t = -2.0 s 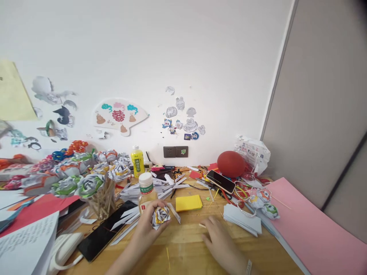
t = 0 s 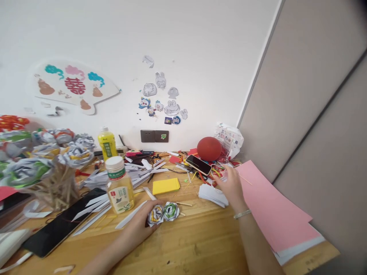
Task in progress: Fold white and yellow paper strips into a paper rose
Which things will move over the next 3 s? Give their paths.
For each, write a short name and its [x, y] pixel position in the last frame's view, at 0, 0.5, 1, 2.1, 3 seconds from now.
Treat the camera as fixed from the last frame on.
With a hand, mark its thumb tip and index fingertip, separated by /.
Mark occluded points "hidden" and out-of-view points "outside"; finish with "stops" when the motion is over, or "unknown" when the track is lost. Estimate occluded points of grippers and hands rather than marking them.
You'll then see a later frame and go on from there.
white paper rose with yellow stripes: [226, 180] [226, 180] [226, 179] [174, 239] [175, 225]
white and orange paper rose: hidden hidden hidden [162, 229] [156, 224]
left hand: [157, 221]/[164, 205] [158, 218]/[163, 203] [150, 228]/[157, 199] [153, 249]/[160, 200] [147, 233]/[158, 202]
right hand: [215, 177]/[221, 167] [223, 183]/[227, 171] [222, 180]/[225, 173] [181, 247]/[175, 204] [185, 225]/[178, 205]

